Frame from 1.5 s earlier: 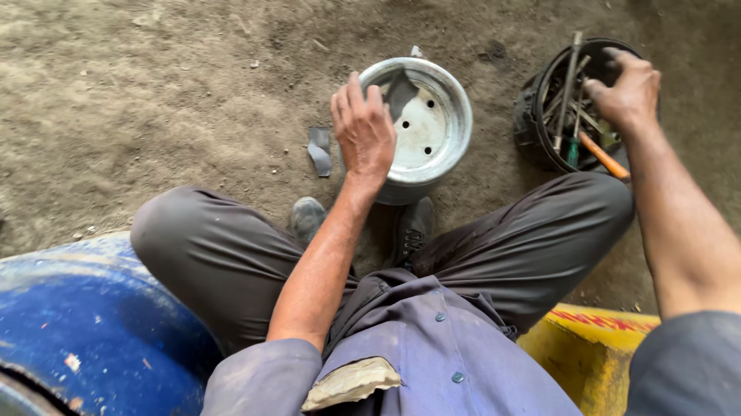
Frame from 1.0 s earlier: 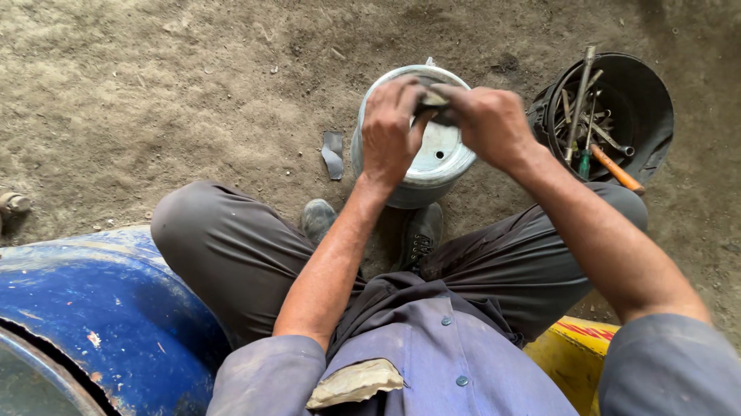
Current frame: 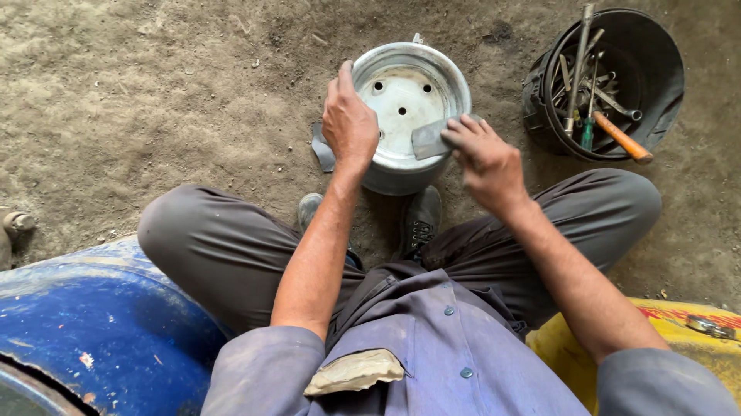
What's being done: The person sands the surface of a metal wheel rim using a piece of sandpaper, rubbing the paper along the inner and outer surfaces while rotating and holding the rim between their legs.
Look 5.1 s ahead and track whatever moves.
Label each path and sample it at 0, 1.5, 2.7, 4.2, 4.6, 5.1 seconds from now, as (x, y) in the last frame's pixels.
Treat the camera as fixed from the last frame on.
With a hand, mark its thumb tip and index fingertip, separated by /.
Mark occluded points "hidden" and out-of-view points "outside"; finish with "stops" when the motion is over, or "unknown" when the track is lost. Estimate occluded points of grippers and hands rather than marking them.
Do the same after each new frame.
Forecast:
grey sandpaper sheet: (438, 138) (432, 160) (462, 79) (418, 46) (433, 55) (377, 63)
left hand: (353, 94)/(344, 61) (355, 100)/(349, 64) (360, 98)/(343, 69) (362, 100)/(347, 77) (364, 101)/(351, 80) (363, 97)/(348, 75)
right hand: (452, 144)/(442, 129) (440, 172)/(434, 157) (462, 79)/(466, 71) (411, 50)/(409, 44) (434, 55)/(429, 51) (378, 53)/(370, 43)

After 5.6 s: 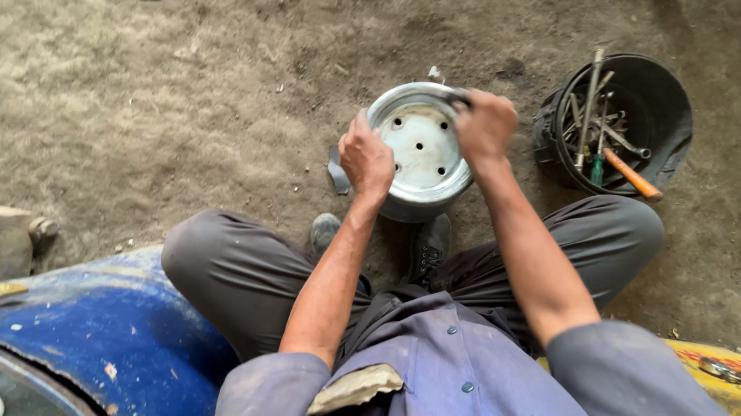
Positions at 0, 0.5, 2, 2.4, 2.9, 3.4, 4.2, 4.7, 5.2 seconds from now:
grey sandpaper sheet: (459, 98) (481, 144) (460, 134) (449, 161) (449, 181) (453, 176) (501, 151) (463, 186) (469, 182)
right hand: (460, 104)/(461, 103) (475, 145)/(484, 134) (466, 144)/(469, 126) (458, 196)/(448, 159) (461, 203)/(447, 185) (478, 193)/(453, 176) (506, 147)/(512, 139) (469, 178)/(468, 164) (454, 195)/(459, 178)

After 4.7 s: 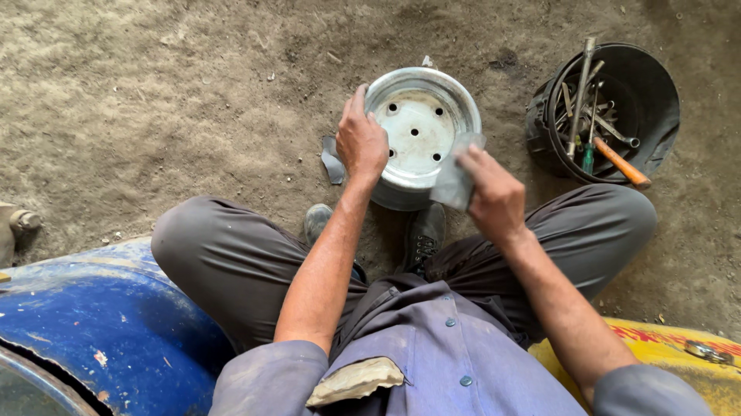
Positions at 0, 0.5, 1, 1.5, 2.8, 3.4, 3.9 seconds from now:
grey sandpaper sheet: (457, 172) (464, 169) (479, 115) (472, 102) (441, 74) (366, 87) (348, 94)
left hand: (371, 116)/(362, 85) (369, 115)/(358, 85) (371, 115)/(362, 85) (369, 113)/(356, 89) (370, 112)/(354, 97) (364, 112)/(357, 104) (362, 106)/(355, 109)
right hand: (463, 164)/(462, 150) (448, 182)/(454, 165) (470, 132)/(463, 123) (472, 118)/(465, 108) (455, 100)/(442, 72) (376, 104)/(361, 89) (354, 111)/(342, 95)

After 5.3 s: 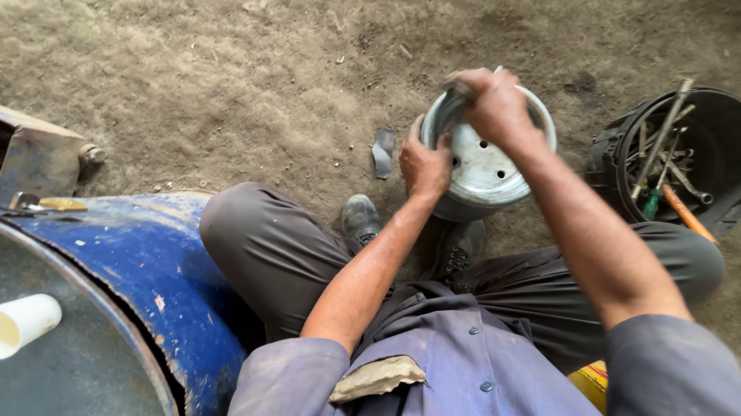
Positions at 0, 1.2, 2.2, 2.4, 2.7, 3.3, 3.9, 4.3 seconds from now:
grey sandpaper sheet: (459, 95) (509, 196) (445, 174) (455, 187) (441, 170) (442, 165) (454, 135) (451, 141)
left hand: (446, 134)/(424, 117) (454, 113)/(452, 85) (450, 110)/(450, 83) (449, 109)/(450, 86) (450, 107)/(451, 85) (448, 108)/(451, 87) (434, 91)/(451, 90) (433, 94)/(450, 92)
right hand: (459, 96)/(447, 84) (509, 211)/(503, 188) (455, 207)/(435, 166) (469, 215)/(443, 180) (450, 196)/(431, 164) (449, 194)/(432, 160) (446, 156)/(455, 138) (448, 156)/(452, 137)

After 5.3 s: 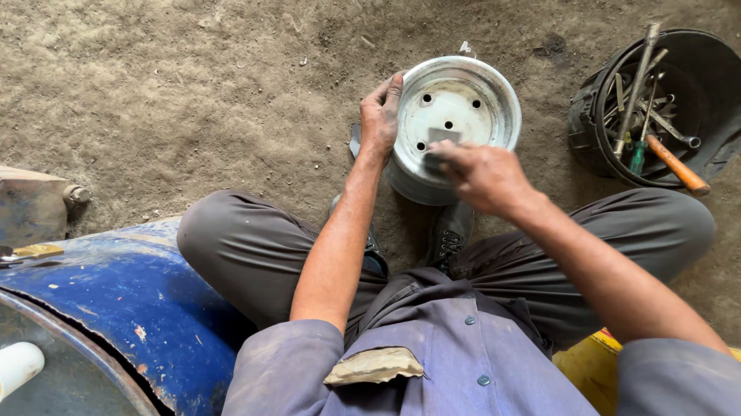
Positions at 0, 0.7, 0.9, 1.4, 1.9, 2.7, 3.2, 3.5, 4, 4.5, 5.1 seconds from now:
grey sandpaper sheet: (441, 148) (459, 120) (443, 154) (450, 159) (440, 146) (428, 130) (432, 131) (440, 154) (436, 149) (413, 116) (416, 137)
right hand: (448, 167)/(438, 150) (454, 132)/(452, 128) (441, 166)/(430, 157) (452, 177)/(443, 163) (450, 175)/(428, 149) (445, 151)/(416, 126) (443, 161)/(417, 133) (446, 177)/(431, 157) (440, 176)/(427, 159) (427, 150)/(405, 103) (423, 163)/(403, 132)

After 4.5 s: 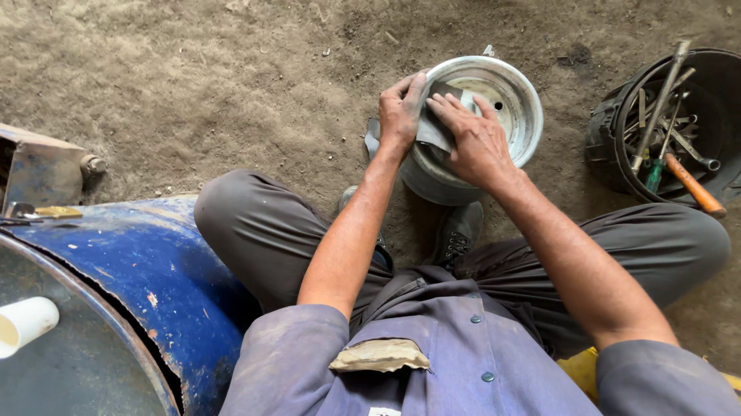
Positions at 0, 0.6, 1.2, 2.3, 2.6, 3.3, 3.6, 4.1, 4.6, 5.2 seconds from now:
grey sandpaper sheet: (438, 114) (438, 135) (437, 126) (440, 142) (459, 113) (441, 126) (473, 128) (458, 113) (459, 164) (448, 154)
right hand: (448, 150)/(431, 101) (442, 162)/(426, 129) (438, 143)/(435, 97) (459, 168)/(430, 127) (456, 130)/(462, 83) (452, 121)/(434, 102) (499, 113)/(495, 111) (470, 122)/(472, 107) (467, 181)/(442, 156) (450, 169)/(433, 132)

